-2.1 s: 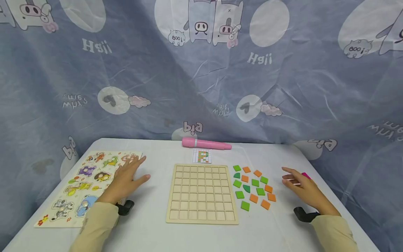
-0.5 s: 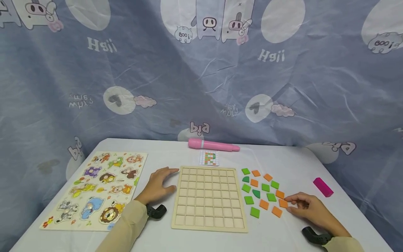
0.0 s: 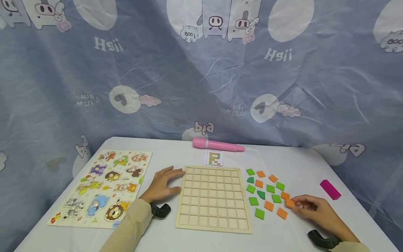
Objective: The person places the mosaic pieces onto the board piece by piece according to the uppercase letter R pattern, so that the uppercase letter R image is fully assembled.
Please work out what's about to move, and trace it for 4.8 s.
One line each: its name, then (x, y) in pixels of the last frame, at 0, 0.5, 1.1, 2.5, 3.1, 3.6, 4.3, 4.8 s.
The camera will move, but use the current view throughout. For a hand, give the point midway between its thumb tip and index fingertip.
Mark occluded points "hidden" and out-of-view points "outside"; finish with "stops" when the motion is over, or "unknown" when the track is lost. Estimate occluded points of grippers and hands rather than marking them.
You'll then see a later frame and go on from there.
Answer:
orange square tile: (290, 204) (289, 198) (269, 188) (225, 176) (213, 176) (208, 175) stops
right hand: (298, 205) (297, 200) (276, 188) (231, 177) (219, 176) (214, 176) (211, 177) (211, 176)

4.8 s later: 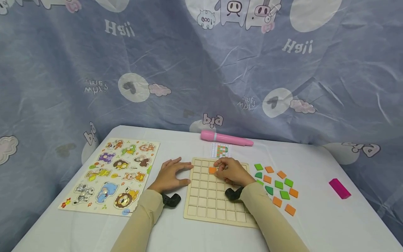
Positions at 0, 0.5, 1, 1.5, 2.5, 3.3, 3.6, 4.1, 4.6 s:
green square tile: (262, 196) (262, 196) (262, 196) (262, 196) (262, 196) (262, 195) (262, 192) (252, 180) (238, 171)
right hand: (219, 171) (226, 170) (249, 177) (271, 186) (270, 196) (271, 198) (270, 195) (260, 181) (247, 173)

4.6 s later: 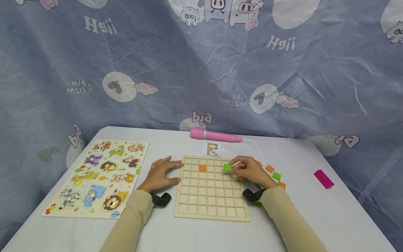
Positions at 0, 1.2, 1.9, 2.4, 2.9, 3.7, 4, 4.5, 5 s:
green square tile: (227, 167) (211, 168) stops
right hand: (236, 169) (218, 169) (217, 169) (230, 167) (257, 175) (279, 184) (285, 189) (286, 200) (285, 201)

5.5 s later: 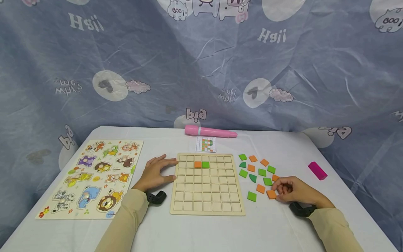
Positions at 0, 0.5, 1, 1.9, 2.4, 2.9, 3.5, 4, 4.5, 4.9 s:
orange square tile: (271, 194) (271, 187) (255, 178) (228, 166) (220, 163) (214, 164) stops
right hand: (280, 195) (279, 189) (263, 180) (237, 165) (227, 164) (221, 164) (220, 165) (225, 161) (246, 165) (257, 167)

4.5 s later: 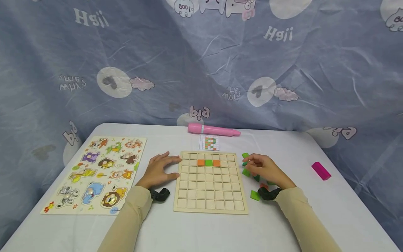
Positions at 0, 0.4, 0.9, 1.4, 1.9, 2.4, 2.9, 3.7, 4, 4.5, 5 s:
dark green quarter-circle tile: (256, 177) (256, 177) (256, 177) (256, 175) (255, 173) (254, 171) (241, 163) (226, 162) stops
right hand: (249, 164) (260, 166) (261, 172) (259, 179) (263, 176) (260, 172) (246, 162) (231, 160) (229, 160) stops

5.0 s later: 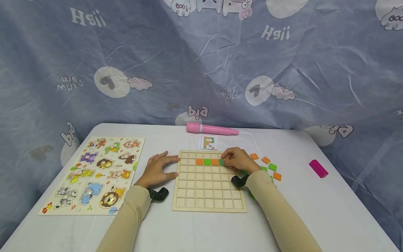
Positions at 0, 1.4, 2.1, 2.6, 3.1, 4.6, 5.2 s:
green square tile: (253, 194) (253, 194) (253, 194) (253, 193) (251, 188) (215, 167) (202, 168)
right hand: (226, 161) (261, 176) (260, 189) (260, 193) (259, 190) (221, 168) (208, 169)

